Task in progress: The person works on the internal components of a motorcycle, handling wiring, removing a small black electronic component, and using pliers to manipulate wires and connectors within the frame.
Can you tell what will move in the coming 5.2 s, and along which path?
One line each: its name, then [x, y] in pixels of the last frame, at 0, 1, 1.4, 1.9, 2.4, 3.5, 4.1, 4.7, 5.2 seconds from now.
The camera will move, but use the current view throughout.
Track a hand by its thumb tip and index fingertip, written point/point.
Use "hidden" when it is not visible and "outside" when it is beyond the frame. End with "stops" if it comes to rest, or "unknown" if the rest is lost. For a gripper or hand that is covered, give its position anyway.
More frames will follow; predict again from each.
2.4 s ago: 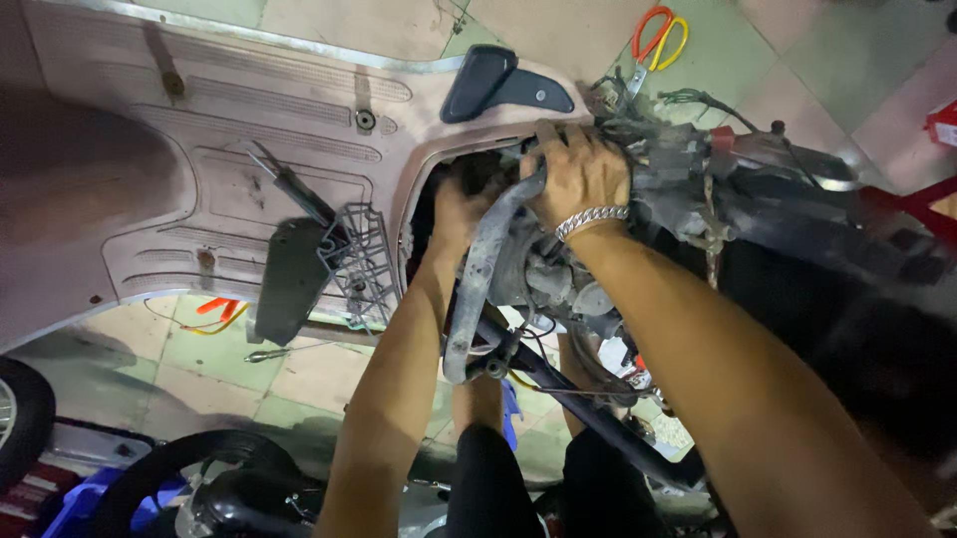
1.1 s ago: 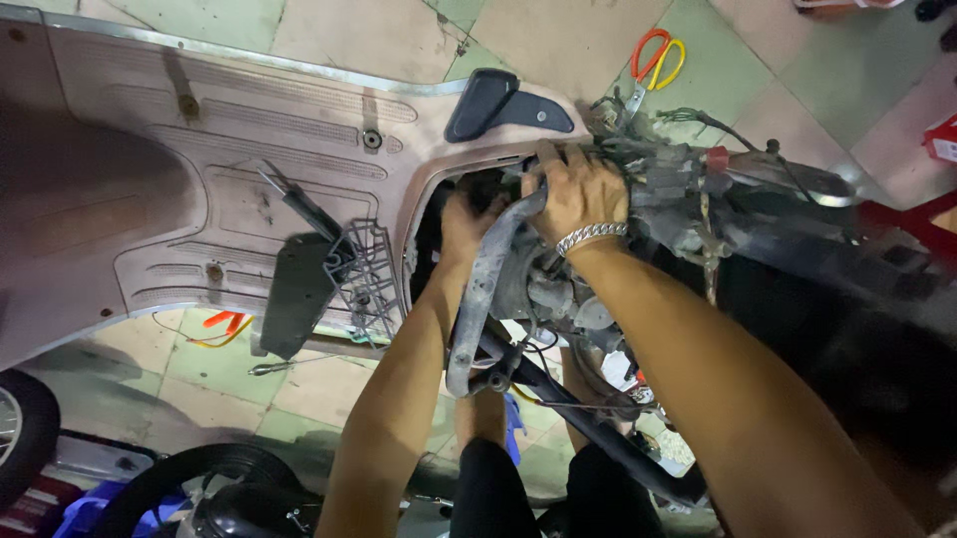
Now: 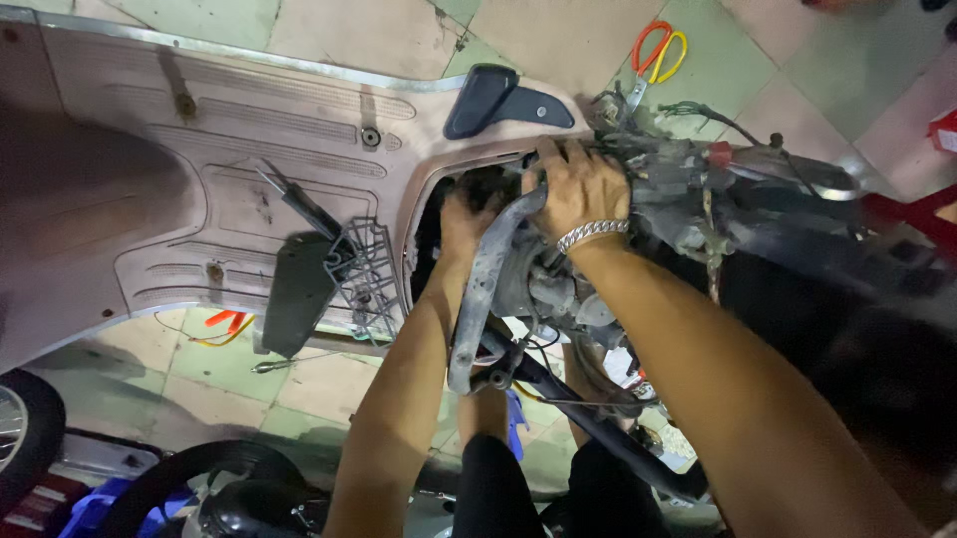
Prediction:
left hand: [504, 196]/[495, 175] [508, 196]/[499, 184] [509, 191]/[502, 176] [509, 190]/[497, 177] [512, 192]/[500, 184] [501, 192]/[491, 182] [503, 185]/[485, 182] [500, 192]/[488, 187] [485, 176]/[480, 179]

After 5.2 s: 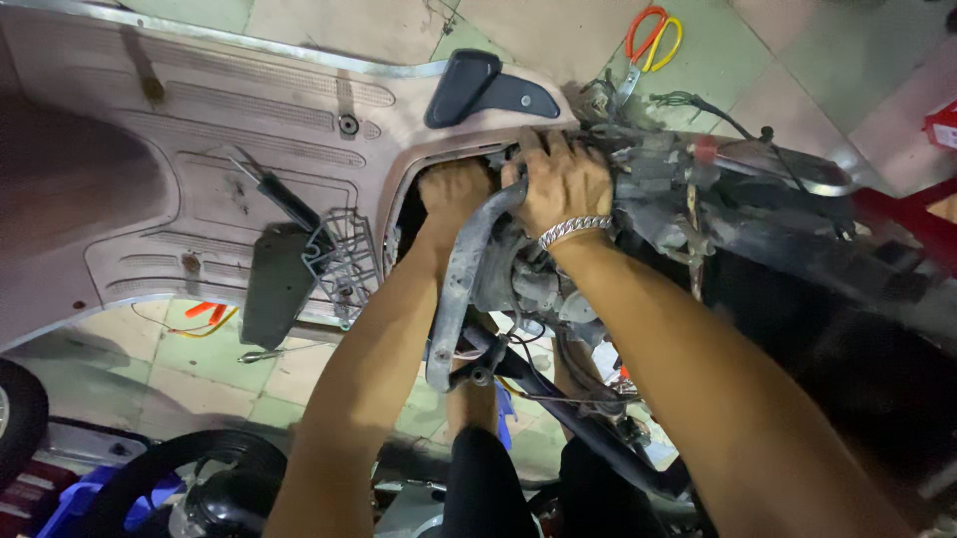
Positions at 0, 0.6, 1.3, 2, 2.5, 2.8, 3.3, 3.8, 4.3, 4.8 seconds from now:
left hand: [475, 171]/[471, 175] [476, 186]/[474, 184] [307, 216]/[260, 196] [452, 205]/[441, 183] [458, 204]/[451, 188] [457, 201]/[454, 185] [466, 197]/[459, 189] [465, 202]/[469, 190] [464, 190]/[457, 175] [471, 203]/[475, 193]
right hand: [514, 165]/[528, 143] [516, 177]/[528, 143] [520, 231]/[533, 175] [510, 244]/[506, 219] [522, 221]/[519, 202] [511, 209]/[513, 204] [497, 251]/[514, 243] [457, 279]/[466, 273] [523, 259]/[547, 232] [522, 231]/[533, 216]

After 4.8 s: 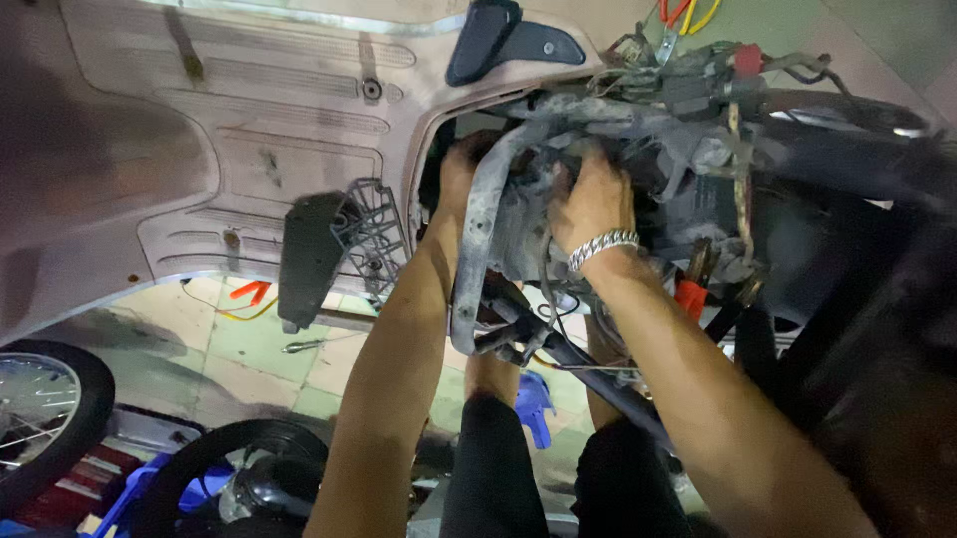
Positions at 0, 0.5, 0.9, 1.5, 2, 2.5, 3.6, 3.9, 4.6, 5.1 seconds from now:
black-handled screwdriver: hidden hidden hidden hidden hidden hidden [381, 87] [409, 65] [360, 86] [360, 86]
metal tube socket wrench: hidden hidden hidden hidden hidden hidden [344, 145] [366, 119] [331, 141] [331, 141]
left hand: [509, 152]/[514, 143] [511, 150]/[509, 138] [513, 141]/[511, 139] [508, 140]/[503, 135] [512, 138]/[504, 136] [506, 138]/[498, 121] [336, 114]/[336, 119] [379, 101]/[350, 88] [468, 255]/[465, 232] [498, 154]/[489, 128]
right hand: [564, 168]/[575, 153] [565, 152]/[580, 152] [573, 149]/[583, 142] [573, 137]/[593, 140] [561, 140]/[586, 143] [546, 181]/[562, 177] [604, 249]/[605, 244] [574, 303]/[577, 291] [515, 190]/[514, 169] [537, 184]/[544, 125]

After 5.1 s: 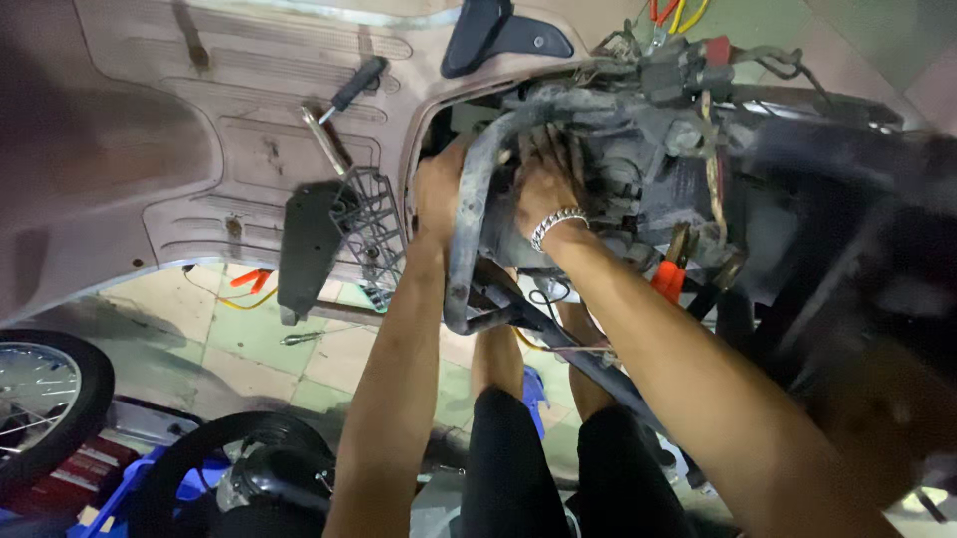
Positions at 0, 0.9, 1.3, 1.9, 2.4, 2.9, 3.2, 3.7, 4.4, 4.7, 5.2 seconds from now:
left hand: [482, 158]/[475, 133] [483, 106]/[503, 118] [494, 114]/[504, 133] [497, 136]/[482, 123] [496, 142]/[471, 147] [500, 160]/[471, 173] [476, 165]/[470, 170] [467, 153]/[471, 156] [487, 138]/[466, 144] [482, 148]/[476, 157] [481, 116]/[479, 126]
right hand: [522, 188]/[528, 131] [532, 167]/[526, 137] [507, 198]/[505, 168] [507, 192]/[514, 179] [521, 209]/[526, 208] [512, 204]/[521, 200] [480, 193]/[487, 179] [521, 179]/[526, 170] [522, 183]/[524, 178] [509, 177]/[513, 172] [500, 177]/[499, 159]

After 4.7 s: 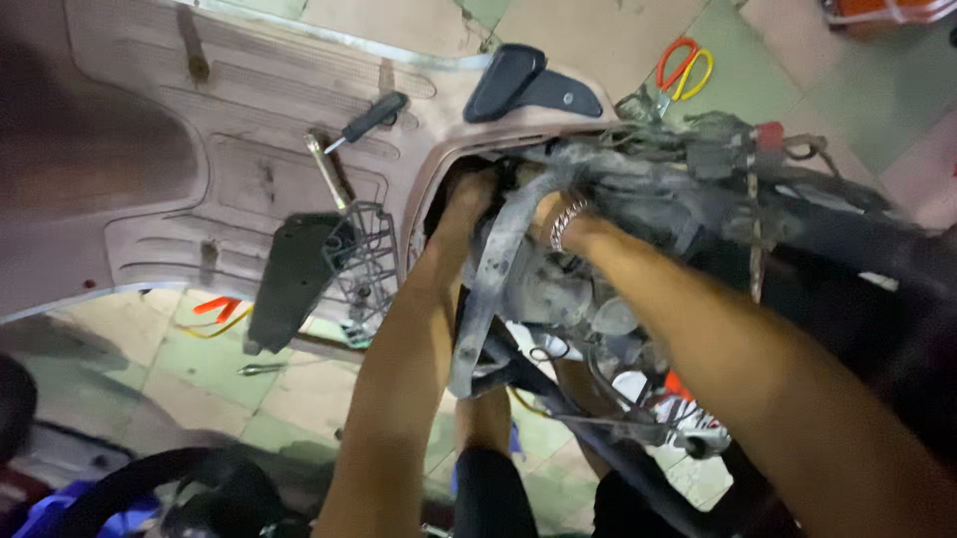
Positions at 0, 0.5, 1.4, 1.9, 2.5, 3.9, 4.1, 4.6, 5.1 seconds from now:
orange-handled clamp pliers: [677, 386] [677, 386] [677, 386] [677, 386] [677, 386] [677, 386] [677, 386] [677, 386] [707, 317]
left hand: [500, 176]/[492, 183] [505, 145]/[501, 155] [507, 163]/[495, 176] [492, 156]/[484, 170] [495, 169]/[481, 167] [504, 190]/[479, 196] [508, 189]/[466, 183] [450, 272]/[443, 256] [735, 335]/[698, 340]
right hand: [528, 211]/[531, 205] [521, 213]/[521, 192] [534, 207]/[541, 193] [531, 200]/[531, 190] [518, 209]/[526, 193] [505, 231]/[506, 200] [504, 234]/[510, 226] [601, 306]/[608, 277] [706, 401]/[753, 385]

